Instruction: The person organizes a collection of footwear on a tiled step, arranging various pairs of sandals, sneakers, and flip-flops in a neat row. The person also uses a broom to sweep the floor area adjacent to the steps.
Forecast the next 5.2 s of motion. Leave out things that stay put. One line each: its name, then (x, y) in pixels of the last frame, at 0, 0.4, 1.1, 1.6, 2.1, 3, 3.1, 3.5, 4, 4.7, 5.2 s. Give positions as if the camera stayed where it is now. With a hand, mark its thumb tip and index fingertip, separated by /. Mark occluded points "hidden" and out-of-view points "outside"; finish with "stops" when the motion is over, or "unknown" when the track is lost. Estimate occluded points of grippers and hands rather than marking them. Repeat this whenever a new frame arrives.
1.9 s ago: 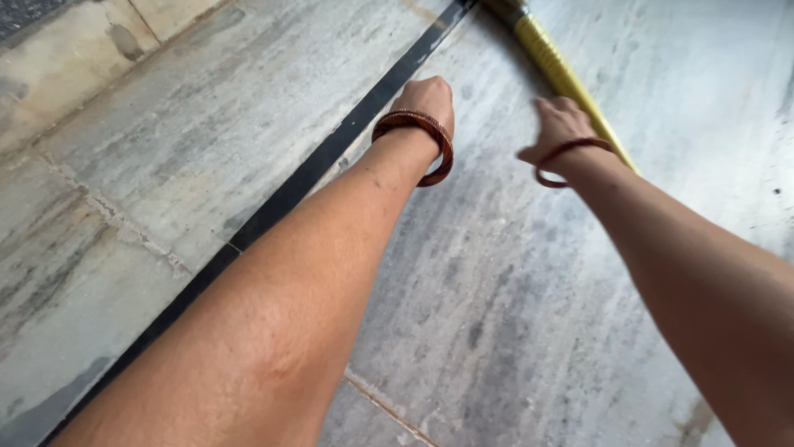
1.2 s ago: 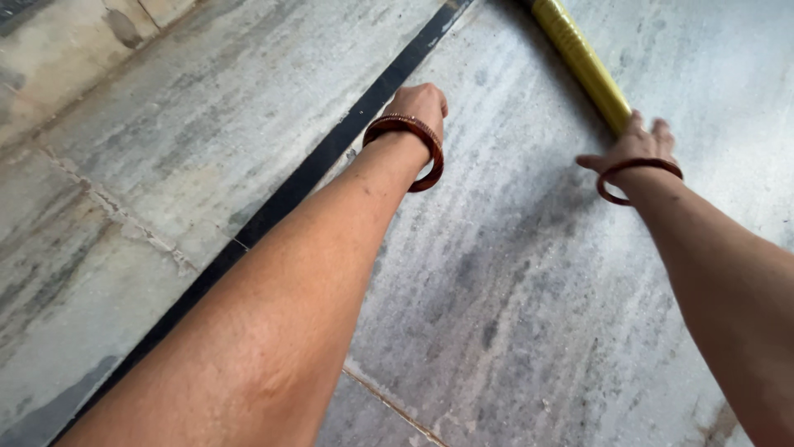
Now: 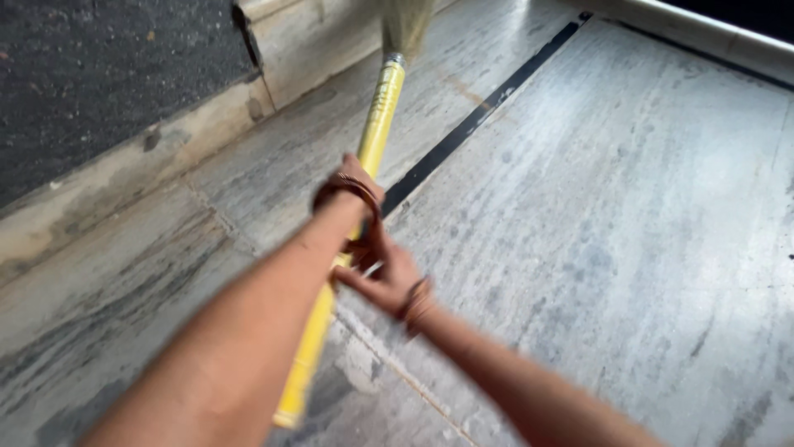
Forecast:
grass broom with yellow handle: (386, 99) (412, 177) (480, 136) (443, 179) (520, 162) (533, 179) (558, 197) (524, 142) (428, 130) (561, 170) (431, 112)
left hand: (369, 193)/(347, 163) (395, 273)/(382, 215) (433, 223)/(432, 171) (412, 277)/(405, 220) (463, 239)/(453, 192) (467, 293)/(464, 244) (480, 302)/(481, 250) (452, 246)/(442, 222) (421, 240)/(401, 206) (463, 265)/(463, 220) (423, 215)/(401, 196)
right hand: (341, 275)/(362, 227) (494, 214)/(503, 203) (516, 156)/(517, 143) (518, 208)/(518, 205) (535, 168)/(553, 170) (519, 180)/(532, 193) (534, 178)/(542, 195) (550, 181)/(552, 179) (510, 207)/(512, 207) (525, 179)/(560, 191) (494, 215)/(507, 211)

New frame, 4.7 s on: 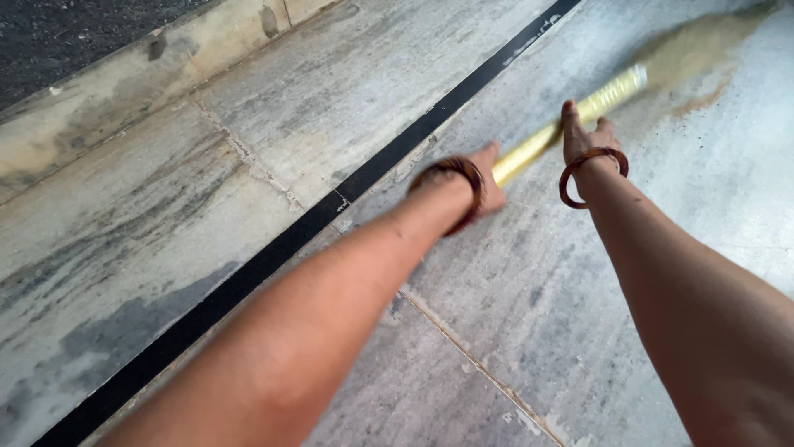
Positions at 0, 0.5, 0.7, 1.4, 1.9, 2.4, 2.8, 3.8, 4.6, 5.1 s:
grass broom with yellow handle: (610, 94) (463, 13) (495, 21) (630, 54) (471, 19) (628, 100) (648, 43) (636, 111) (504, 14) (606, 76)
left hand: (490, 199)/(491, 149) (447, 141)/(420, 118) (447, 171)/(433, 141) (482, 185)/(488, 135) (434, 179)/(414, 147) (507, 245)/(507, 194) (496, 200)/(497, 145) (497, 259)/(500, 206) (442, 171)/(431, 143) (489, 232)/(484, 179)
right hand: (566, 105)/(600, 122) (520, 147)/(534, 143) (529, 153)/(538, 150) (552, 164)/(551, 151) (540, 163)/(535, 152) (580, 178)/(570, 160) (572, 175)/(568, 154) (582, 179)/(568, 161) (587, 185)/(568, 165) (589, 189)/(566, 164)

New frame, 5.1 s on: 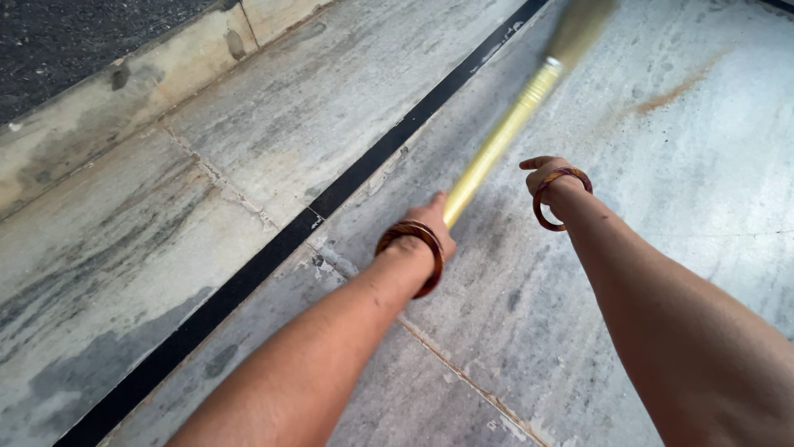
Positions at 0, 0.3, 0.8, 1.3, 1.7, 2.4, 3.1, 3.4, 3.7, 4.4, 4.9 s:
grass broom with yellow handle: (537, 87) (602, 113) (461, 17) (486, 75) (581, 112) (437, 33) (577, 96) (613, 39) outside outside outside
left hand: (448, 241)/(441, 191) (452, 242)/(461, 196) (401, 180)/(388, 149) (411, 236)/(398, 196) (458, 263)/(455, 230) (434, 184)/(411, 139) (466, 244)/(477, 184) (465, 186)/(466, 120) (469, 132)/(449, 112) (547, 82)/(525, 64) outside
right hand: (548, 192)/(525, 170) (546, 196)/(536, 183) (521, 186)/(512, 171) (530, 187)/(521, 172) (543, 193)/(530, 178) (521, 191)/(523, 176) (525, 187)/(522, 177) (534, 176)/(527, 158) (539, 135)/(541, 109) (566, 25)/(563, 0) (602, 59)/(573, 38)

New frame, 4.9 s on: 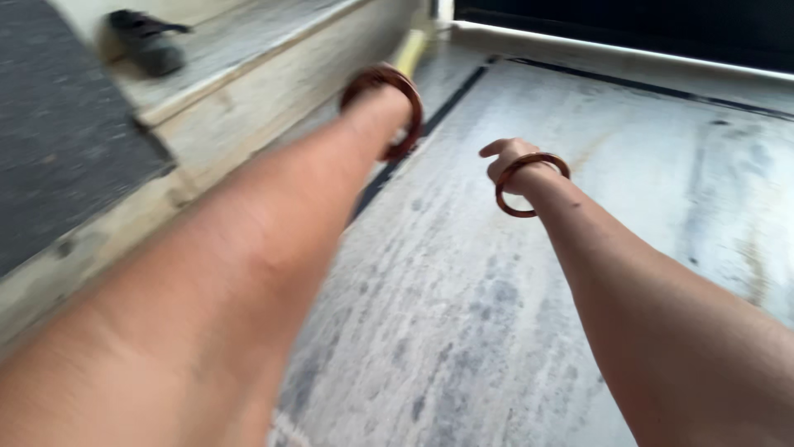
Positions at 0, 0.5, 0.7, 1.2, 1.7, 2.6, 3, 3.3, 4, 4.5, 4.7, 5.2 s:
grass broom with yellow handle: (412, 47) (439, 19) (437, 38) (453, 75) (532, 104) (513, 128) (543, 139) (460, 85) (561, 152) (512, 72) (440, 69) (513, 128)
left hand: (416, 114)/(405, 88) (476, 62)/(482, 26) (453, 104)/(463, 76) (398, 152)/(411, 127) (410, 163)/(434, 126) (447, 235)/(447, 207) (442, 222)/(453, 185) (428, 199)/(417, 177) (475, 252)/(477, 230) (443, 187)/(437, 172) (410, 185)/(396, 173) (430, 227)/(428, 204)
right hand: (505, 172)/(481, 156) (542, 137)/(537, 120) (534, 98)/(532, 84) (514, 102)/(506, 93) (507, 138)/(495, 132) (547, 149)/(533, 138) (566, 155)/(557, 144) (562, 160)/(553, 149) (534, 145)/(528, 134) (547, 133)/(544, 113) (550, 135)/(548, 116) (548, 145)/(544, 129)

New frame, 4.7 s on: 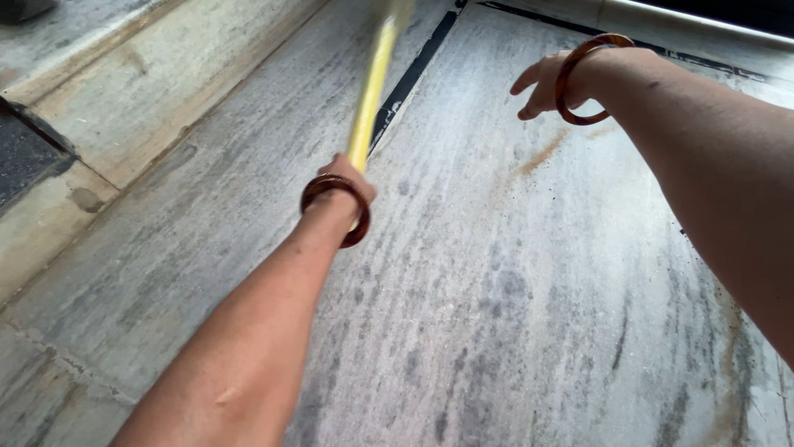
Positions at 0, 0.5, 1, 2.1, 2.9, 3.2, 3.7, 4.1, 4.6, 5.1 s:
grass broom with yellow handle: (386, 40) (479, 110) (563, 141) (516, 142) (392, 91) (463, 115) (589, 148) (473, 32) (453, 88) (596, 139)
left hand: (365, 189)/(346, 173) (394, 236)/(389, 206) (418, 245)/(419, 219) (412, 274)/(409, 243) (352, 224)/(337, 210) (389, 253)/(382, 229) (452, 263)/(451, 239) (418, 185)/(402, 168) (391, 200)/(382, 191) (467, 247)/(467, 227)
right hand: (522, 116)/(517, 90) (521, 129)/(513, 107) (530, 128)/(523, 104) (492, 131)/(479, 110) (510, 128)/(497, 106) (510, 125)/(497, 102) (505, 120)/(491, 97) (505, 130)/(490, 106) (508, 130)/(493, 108) (504, 120)/(491, 97)

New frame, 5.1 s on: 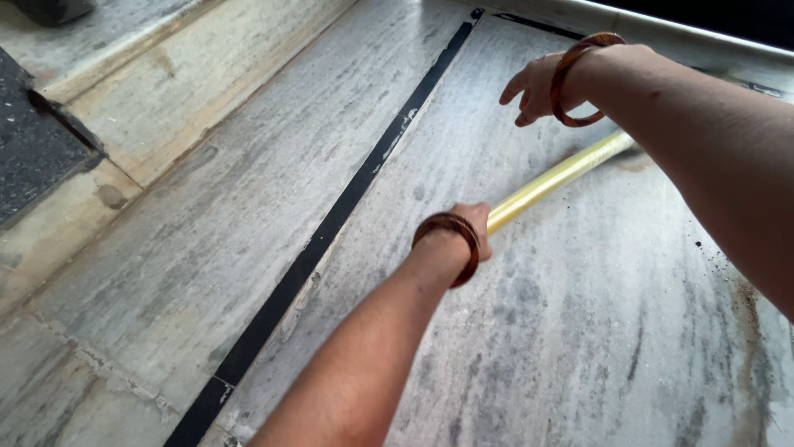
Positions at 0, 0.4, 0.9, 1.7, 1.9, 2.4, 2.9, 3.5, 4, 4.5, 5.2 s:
grass broom with yellow handle: (610, 145) (532, 35) (480, 72) (538, 104) (534, 92) (490, 118) (490, 118) hidden hidden hidden hidden
black shoe with velcro strap: (52, 10) (52, 10) (52, 10) (52, 10) (52, 10) (52, 10) (52, 10) (52, 10) outside outside outside
left hand: (480, 249)/(480, 228) (449, 166)/(442, 144) (447, 180)/(431, 165) (462, 184)/(460, 153) (455, 184)/(448, 166) (355, 39)/outside (298, 27)/outside outside outside outside outside
right hand: (520, 123)/(506, 100) (556, 119)/(542, 94) (574, 139)/(559, 115) (503, 121)/(492, 100) (476, 119)/(464, 107) (351, 90)/(362, 86) (326, 68)/(314, 39) outside outside outside outside

